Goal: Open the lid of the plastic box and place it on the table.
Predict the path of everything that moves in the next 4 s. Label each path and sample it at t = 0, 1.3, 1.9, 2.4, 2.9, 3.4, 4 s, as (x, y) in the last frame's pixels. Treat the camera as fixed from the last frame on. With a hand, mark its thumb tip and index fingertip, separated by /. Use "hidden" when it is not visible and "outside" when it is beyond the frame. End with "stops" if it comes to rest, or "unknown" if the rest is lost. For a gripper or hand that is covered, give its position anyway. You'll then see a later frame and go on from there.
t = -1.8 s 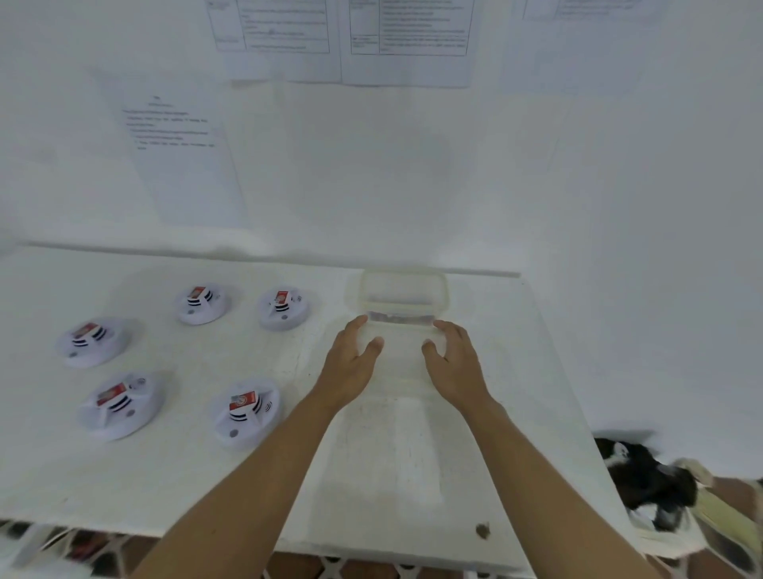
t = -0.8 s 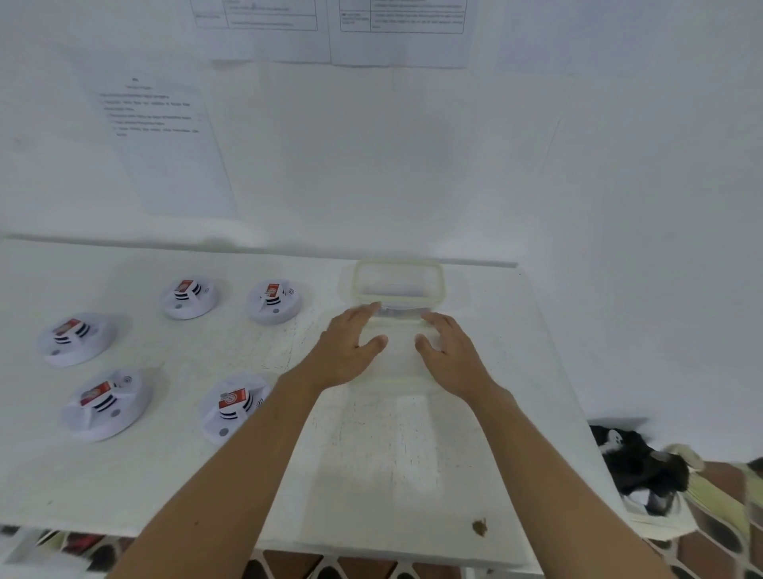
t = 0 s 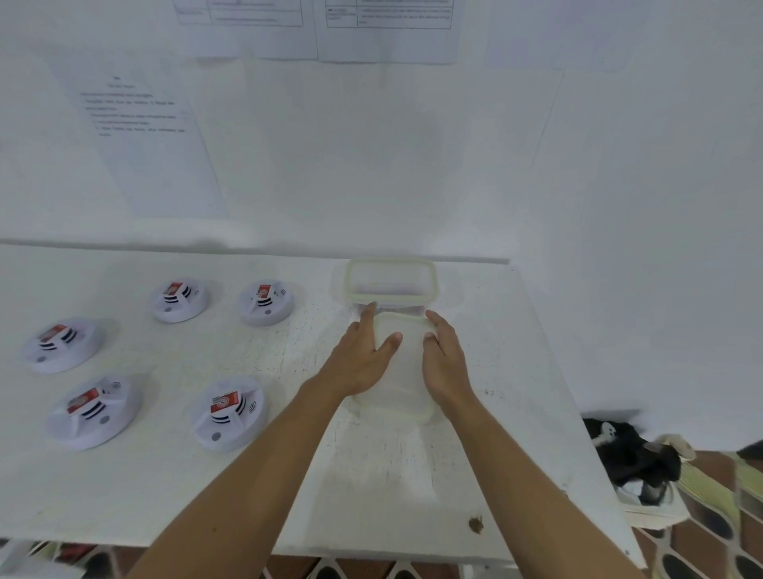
left hand: (401, 331)/(378, 303) (397, 333)/(388, 305) (384, 335)/(347, 311) (387, 327)/(368, 313) (390, 327)/(370, 314) (390, 328)/(371, 306) (396, 338)/(358, 321)
right hand: (434, 336)/(430, 311) (424, 329)/(414, 307) (427, 335)/(438, 316) (424, 335)/(437, 317) (423, 335)/(436, 317) (422, 335)/(432, 317) (441, 332)/(456, 312)

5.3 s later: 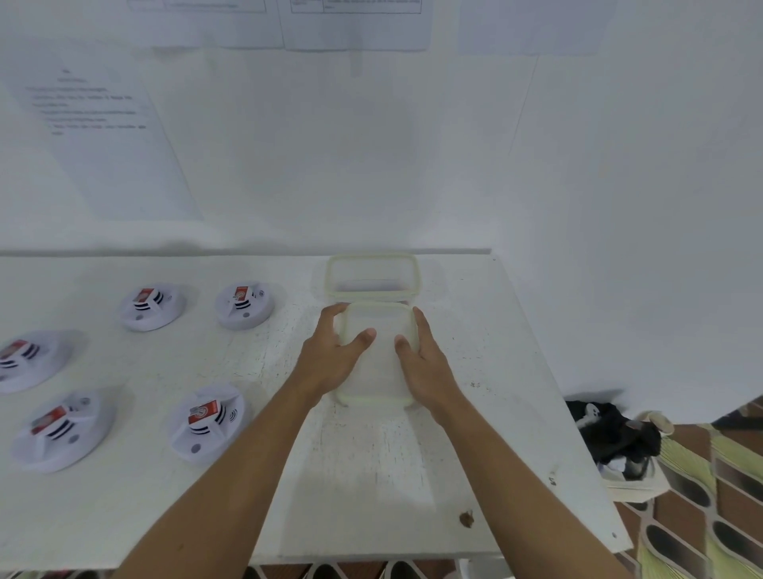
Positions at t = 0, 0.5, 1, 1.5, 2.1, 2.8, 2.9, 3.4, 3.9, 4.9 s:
clear lid with green rim: (377, 352) (377, 350) (381, 357) (384, 345) (386, 332) (381, 445) (376, 451) (369, 446) stops
left hand: (374, 325)/(349, 302) (370, 325)/(347, 297) (372, 336)/(345, 334) (373, 330)/(328, 334) (349, 326)/(329, 307) (325, 440)/(314, 416) (319, 450)/(296, 408) (307, 450)/(299, 415) (328, 395)/(328, 368) (350, 261)/(336, 256)
right hand: (403, 332)/(412, 302) (401, 331)/(403, 301) (395, 325)/(399, 304) (429, 330)/(441, 320) (454, 335)/(458, 307) (449, 455)/(455, 431) (437, 474)/(449, 427) (420, 465)/(433, 418) (398, 402)/(403, 367) (403, 263)/(416, 252)

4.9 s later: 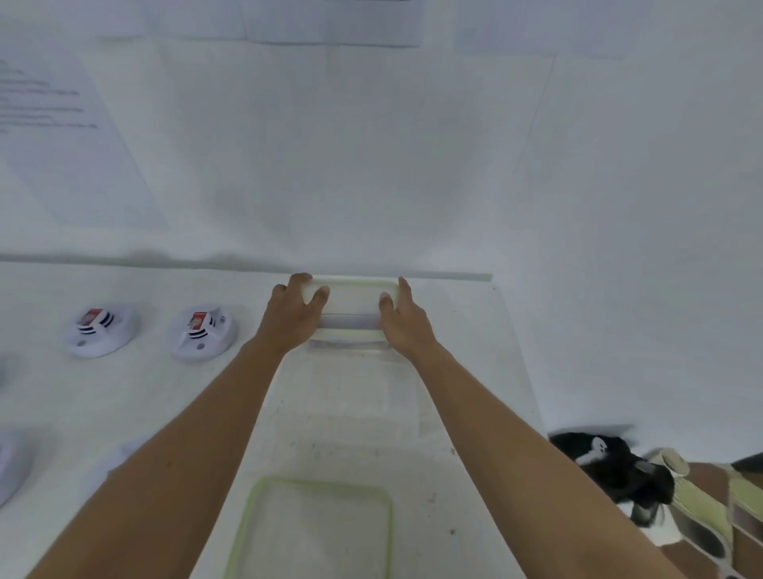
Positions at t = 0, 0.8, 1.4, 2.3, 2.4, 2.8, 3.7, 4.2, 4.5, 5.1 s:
left hand: (324, 289)/(311, 279) (337, 292)/(325, 266) (341, 297)/(304, 331) (348, 283)/(330, 265) (349, 283)/(330, 265) (347, 283)/(327, 264) (337, 286)/(295, 269) (333, 299)/(307, 275) (335, 296)/(312, 281) (336, 297)/(314, 278)
right hand: (385, 294)/(402, 280) (384, 291)/(399, 276) (381, 283)/(398, 273) (378, 281)/(385, 272) (378, 282)/(385, 273) (379, 282)/(386, 273) (391, 299)/(400, 305) (378, 292)/(389, 287) stops

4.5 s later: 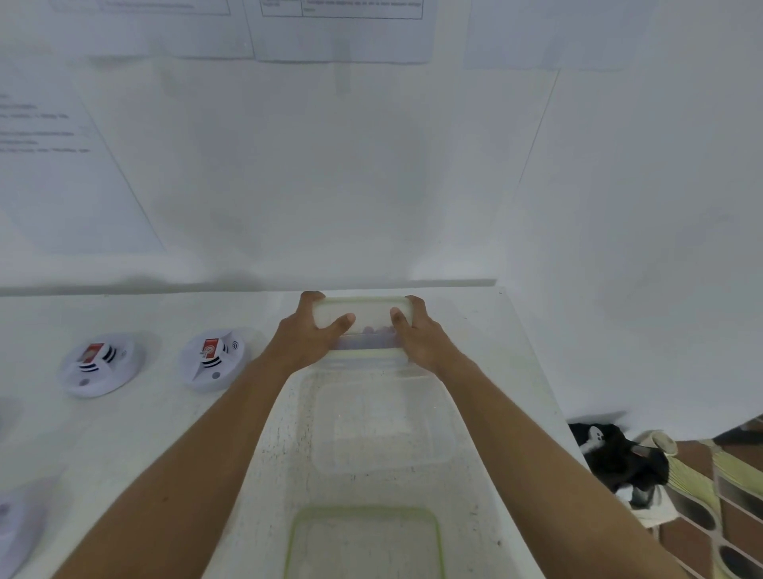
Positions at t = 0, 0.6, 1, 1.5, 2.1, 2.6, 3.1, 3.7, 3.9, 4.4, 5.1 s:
clear lid with green rim: (364, 326) (364, 325) (364, 324) (365, 323) (364, 324) (362, 322) (363, 323) (368, 315) (365, 318) (365, 318) (367, 346)
left hand: (353, 313)/(325, 299) (354, 314)/(326, 295) (357, 312)/(327, 290) (352, 297)/(323, 291) (364, 298)/(338, 280) (361, 297)/(336, 279) (363, 336)/(337, 320) (345, 309)/(301, 302) (345, 313)/(306, 313) (335, 309)/(294, 307) (267, 362)/(281, 351)
right hand: (394, 306)/(404, 298) (393, 307)/(403, 299) (400, 297)/(423, 284) (390, 293)/(408, 280) (385, 296)/(403, 283) (384, 296)/(399, 284) (387, 298)/(395, 277) (399, 321)/(420, 316) (407, 321)/(424, 324) (408, 317)/(425, 303) (461, 339)/(443, 322)

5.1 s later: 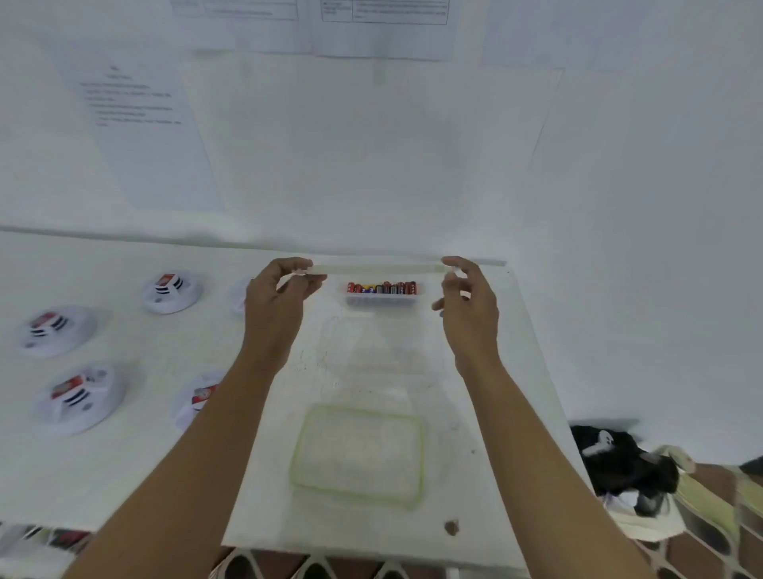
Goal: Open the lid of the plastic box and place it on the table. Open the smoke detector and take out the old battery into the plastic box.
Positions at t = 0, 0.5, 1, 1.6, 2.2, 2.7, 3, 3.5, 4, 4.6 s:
clear lid with green rim: (378, 269) (360, 393) (356, 453) (380, 441) stops
round white smoke detector: (200, 401) (200, 401) (200, 401) (200, 401) (200, 401) (200, 401) (206, 402) (233, 389) (218, 383) (261, 352)
flat white mounting plate: hidden hidden hidden hidden hidden hidden hidden hidden (197, 385) (252, 349)
left hand: (301, 278)/(313, 271) (302, 374)/(284, 345) (302, 427)/(292, 401) (326, 421)/(315, 405) (322, 425)/(309, 396) (159, 438)/(161, 408) (140, 449)/(148, 409) (144, 448)/(155, 408) (189, 369)/(215, 367) (229, 342)/(245, 351)
right hand: (455, 277)/(441, 261) (419, 392)/(432, 351) (412, 447)/(421, 410) (437, 435)/(441, 401) (408, 437)/(420, 395) (242, 431)/(249, 383) (196, 445)/(204, 365) (198, 410)/(236, 344) (192, 383)/(224, 341) (239, 394)/(268, 323)

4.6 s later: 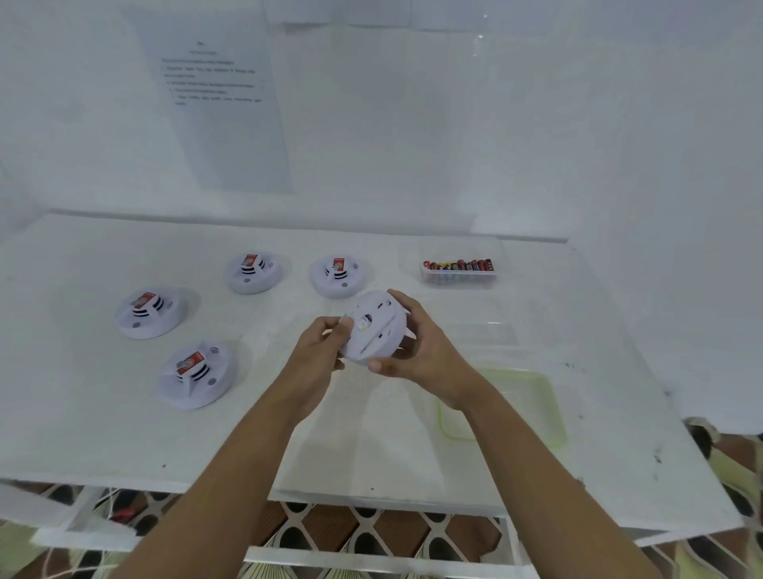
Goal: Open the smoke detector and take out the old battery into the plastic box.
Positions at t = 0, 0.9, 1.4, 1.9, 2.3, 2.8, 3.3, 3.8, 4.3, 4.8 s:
round white smoke detector: (377, 327) (374, 328) (371, 332) (366, 339) (386, 331) (384, 340) (386, 345) (418, 334) (474, 298) (507, 288)
flat white mounting plate: (371, 325) (371, 325) (367, 328) (357, 335) (323, 343) (324, 372) (317, 372) (310, 372) stops
left hand: (348, 318)/(356, 327) (377, 339)/(370, 299) (374, 343)/(363, 308) (368, 348)/(351, 317) (328, 358)/(310, 340) (326, 344)/(319, 329) (354, 341)/(364, 346) (398, 344)/(390, 332) (447, 304)/(447, 298) (486, 286)/(491, 268)
right hand: (370, 367)/(384, 299) (376, 369)/(376, 302) (369, 373)/(369, 303) (364, 381)/(367, 308) (376, 372)/(390, 302) (371, 384)/(387, 313) (382, 378)/(402, 320) (442, 328)/(434, 307) (484, 292)/(479, 266) (510, 329)/(509, 258)

